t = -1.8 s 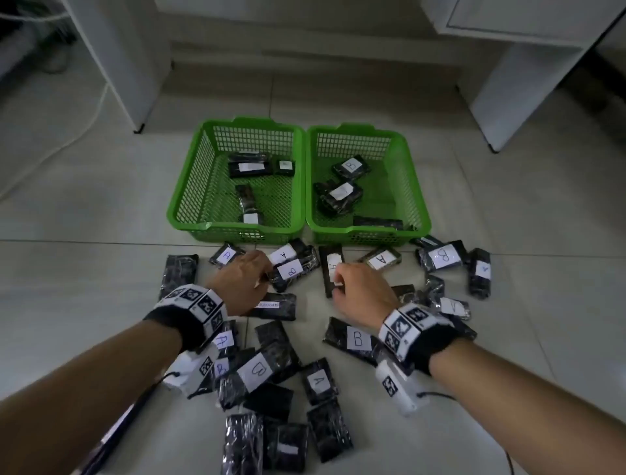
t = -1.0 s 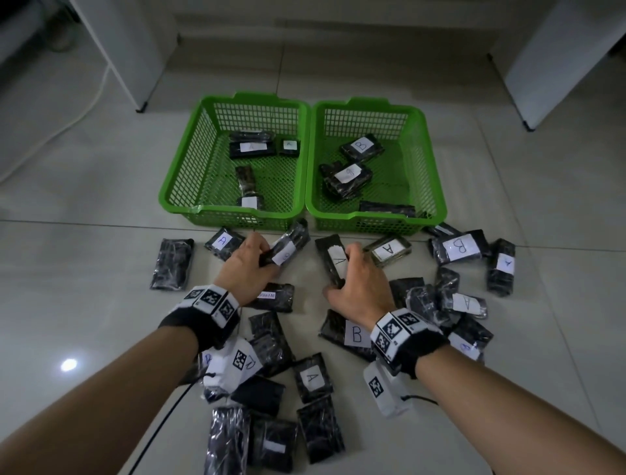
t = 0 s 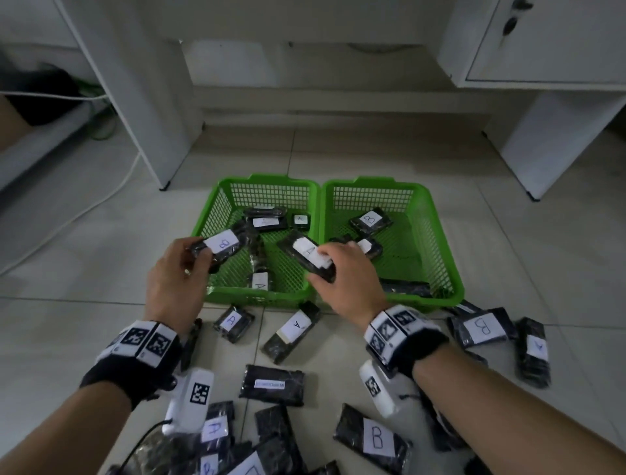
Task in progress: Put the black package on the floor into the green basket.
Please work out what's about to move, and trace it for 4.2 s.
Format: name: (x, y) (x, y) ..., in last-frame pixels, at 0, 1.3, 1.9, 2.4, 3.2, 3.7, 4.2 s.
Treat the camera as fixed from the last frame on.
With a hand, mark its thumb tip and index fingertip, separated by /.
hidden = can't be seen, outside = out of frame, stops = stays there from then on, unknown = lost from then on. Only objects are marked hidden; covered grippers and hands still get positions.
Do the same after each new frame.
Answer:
black package labelled B: (221, 243) (352, 276) (345, 270) stops
black package labelled A: (308, 254) (279, 279) (279, 279) (279, 279) hidden hidden hidden
long black package labelled A: (292, 330) hidden (298, 327) (294, 316) (285, 282) (280, 267) (280, 267)
black package labelled B: (374, 439) (374, 439) (372, 354) (355, 265) (364, 267) stops
brownish package labelled A: (402, 340) (402, 340) (402, 340) (402, 340) (402, 340) (417, 331) (396, 348)
black package labelled B: (483, 328) (483, 328) (483, 328) (483, 328) (483, 328) (477, 331) (481, 311)
left hand: (206, 252)/(206, 243) (340, 286)/(337, 264) (296, 353)/(288, 325) (284, 347)/(282, 309) (317, 291)/(316, 287) (414, 362)/(409, 329) (382, 368)/(388, 338)
right hand: (305, 275)/(317, 257) (407, 349)/(408, 316) (367, 390)/(375, 345) (354, 281)/(356, 263) (452, 335)/(450, 323) (492, 362)/(484, 310) (472, 331)/(493, 305)

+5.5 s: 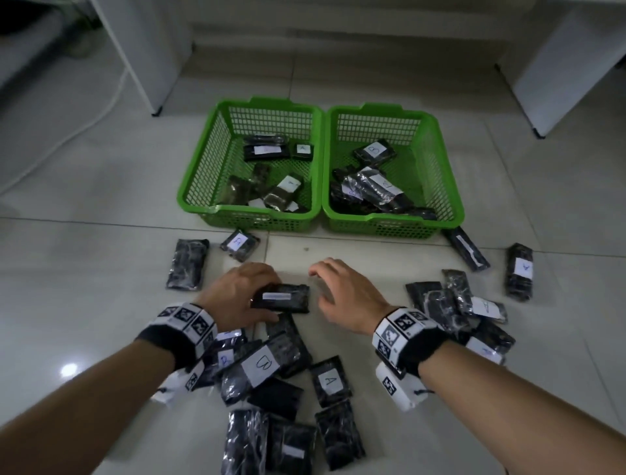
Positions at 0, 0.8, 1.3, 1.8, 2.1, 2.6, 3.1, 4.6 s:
small black package labelled A: (240, 244) (249, 251) (307, 269) (291, 195) (282, 205) (283, 202) (283, 202) hidden
black package with strip label and red A: (281, 297) (265, 292) (246, 267) (230, 173) (220, 187) stops
shiny black package labelled A: (188, 263) (188, 263) (188, 263) (188, 263) (188, 263) (189, 256) (175, 255) (246, 193)
small black package labelled A: (230, 336) (230, 336) (230, 336) (230, 336) (230, 336) (226, 330) (255, 282) (287, 202)
large black package labelled B: (259, 365) (259, 365) (259, 365) (259, 365) (259, 365) (259, 365) (259, 365) (264, 352)
black wrapped package: (288, 338) (288, 338) (288, 338) (288, 338) (288, 338) (288, 338) (288, 338) (309, 317)
left hand: (277, 314)/(279, 285) (256, 318)/(256, 292) (216, 268)/(228, 263) (208, 175)/(220, 174) (225, 205)/(228, 199) (206, 275)/(179, 256) (154, 274)/(167, 261) (269, 383)/(266, 342)
right hand: (322, 294)/(312, 274) (265, 265)/(240, 245) (298, 289)/(307, 261) (286, 216)/(299, 200) (284, 213)/(291, 204) (243, 332)/(204, 309) (257, 300)/(261, 271) (312, 333)/(302, 306)

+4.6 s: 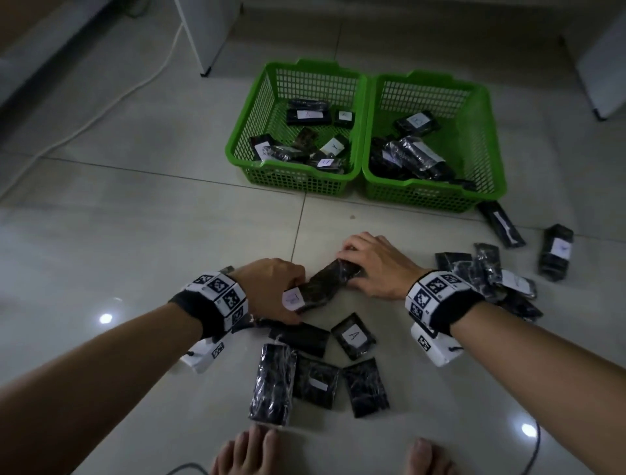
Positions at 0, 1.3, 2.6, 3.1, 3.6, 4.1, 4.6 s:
large black package labelled B: (296, 298) (405, 144) hidden hidden hidden hidden hidden
black wrapped package: (339, 273) (447, 141) (413, 131) hidden hidden hidden hidden
long black package labelled B: (164, 300) (164, 300) (164, 300) (164, 300) (147, 322) (167, 250) (309, 131)
small olive package with red B: (222, 286) (222, 286) (222, 286) (222, 286) (214, 287) (245, 228) (397, 135)
left hand: (301, 323)/(299, 289) (380, 162)/(383, 144) (315, 165)/(308, 172) (211, 233)/(214, 232) (175, 349)/(170, 302) (189, 276)/(183, 242) (307, 159)/(299, 128)
right hand: (341, 287)/(333, 263) (432, 157)/(453, 142) (409, 146)/(424, 119) (273, 245)/(265, 228) (221, 306)/(204, 282) (249, 218)/(243, 226) (393, 149)/(402, 123)

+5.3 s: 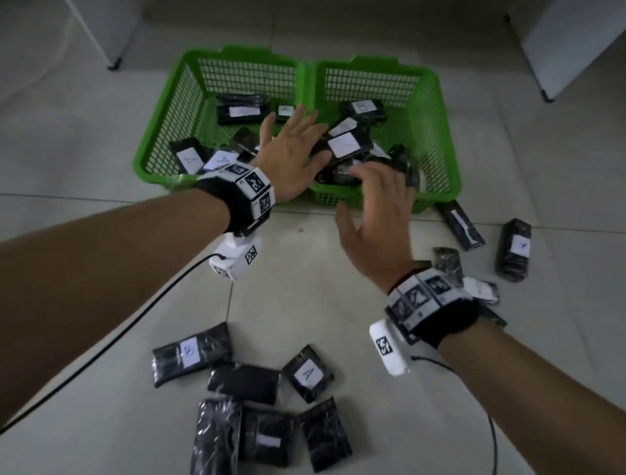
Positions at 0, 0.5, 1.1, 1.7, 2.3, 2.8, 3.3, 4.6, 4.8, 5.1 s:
black package with small B label: (192, 353) (192, 353) (201, 306) (340, 131) hidden hidden (360, 143) stops
flat black package: (245, 382) (236, 377) (277, 309) (393, 163) (316, 121) (258, 157) (258, 157) hidden hidden hidden
shiny black package labelled B: (429, 296) (429, 296) (429, 296) (429, 296) (429, 296) (429, 296) (429, 296) (321, 164) (233, 127) (202, 123)
shiny black package labelled A: (479, 290) (479, 290) (479, 290) hidden hidden hidden (476, 290) (395, 180) (309, 148) (249, 148)
left hand: (328, 152)/(326, 129) (181, 338)/(188, 312) (187, 343)/(190, 301) (333, 158)/(324, 117) (273, 144)/(266, 136) (251, 196)/(241, 160) (405, 293)/(424, 264) (301, 178)/(301, 146) (216, 147)/(211, 119) (188, 138)/(177, 111)
right hand: (344, 202)/(353, 175) (235, 418)/(224, 379) (285, 308)/(263, 310) (384, 184)/(385, 165) (319, 135)/(329, 116) (301, 159)/(309, 157) (473, 303)/(475, 282) (397, 206)/(408, 174) (312, 168)/(324, 140) (243, 152)/(267, 153)

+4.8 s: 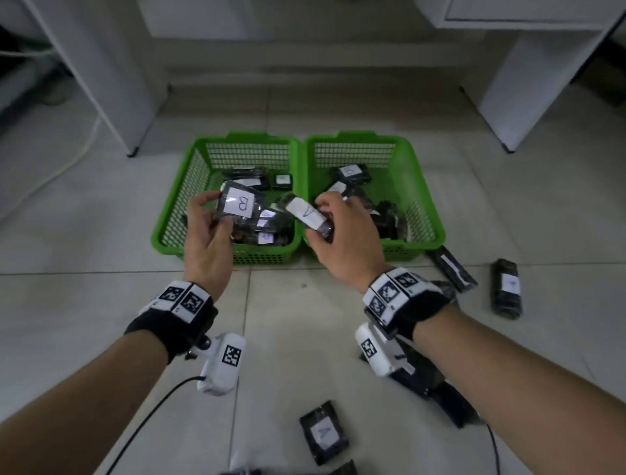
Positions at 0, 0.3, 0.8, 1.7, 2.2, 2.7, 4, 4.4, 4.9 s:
shiny black package labelled B: (240, 203) (212, 201) (330, 175) (364, 210) (384, 230) stops
shiny black package labelled A: (306, 214) (252, 216) (247, 209) (247, 209) hidden hidden hidden hidden hidden
thick black package labelled A: (506, 288) (506, 288) (506, 288) (518, 295) (526, 299) (543, 277) (267, 210) (263, 201) hidden
slim black package with red A: (453, 268) (453, 268) (453, 268) (453, 268) (454, 268) (469, 253) (220, 223) (214, 211) (214, 211)
left hand: (227, 221)/(222, 199) (202, 216)/(193, 195) (319, 173)/(318, 161) (404, 212)/(400, 208) (449, 281)/(466, 274) (458, 251)/(479, 238) (227, 227)/(225, 226) (278, 253)/(277, 251) outside
right hand: (310, 232)/(319, 208) (249, 222)/(269, 220) (361, 221)/(366, 225) (488, 249)/(496, 239) (527, 330)/(535, 311) (542, 308)/(539, 289) (267, 212)/(273, 203) (318, 326)/(310, 299) (334, 461)/(301, 428)

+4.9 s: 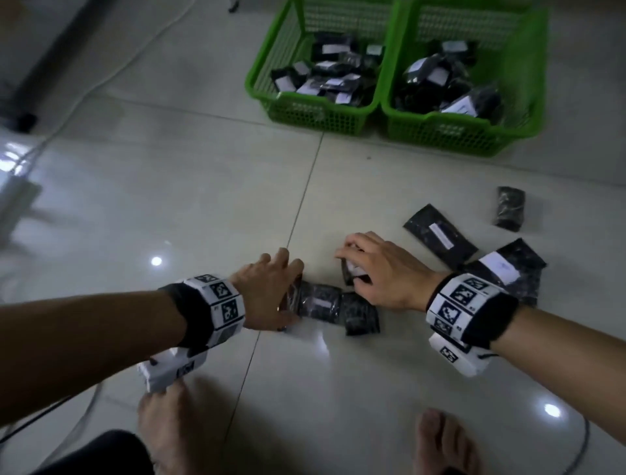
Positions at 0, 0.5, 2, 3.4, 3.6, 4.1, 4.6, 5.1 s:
small square black package labelled A: (354, 267) (357, 247) (360, 60) hidden hidden hidden hidden hidden
long shiny black package labelled B: (290, 299) (282, 251) (336, 23) (419, 95) (419, 95) (419, 95) hidden hidden
small black package with strip label and A: (321, 303) (321, 303) (321, 303) (321, 303) (324, 308) (368, 143) (319, 48) (293, 62)
wide flat black package labelled A: (440, 235) (440, 235) (440, 235) (426, 209) (423, 192) (447, 139) (417, 86) (335, 50)
left hand: (298, 315)/(300, 274) (284, 277)/(287, 234) (319, 41)/(319, 24) (324, 328)/(359, 275) (314, 319)/(344, 285) (367, 156)/(369, 139) (318, 67)/(323, 45) (303, 72)/(300, 62)
right hand: (360, 281)/(340, 256) (347, 245)/(346, 229) (371, 104)/(366, 73) (435, 215)/(434, 211) (432, 201)/(423, 185) (463, 160)/(465, 129) (419, 112)/(420, 88) (341, 75)/(342, 67)

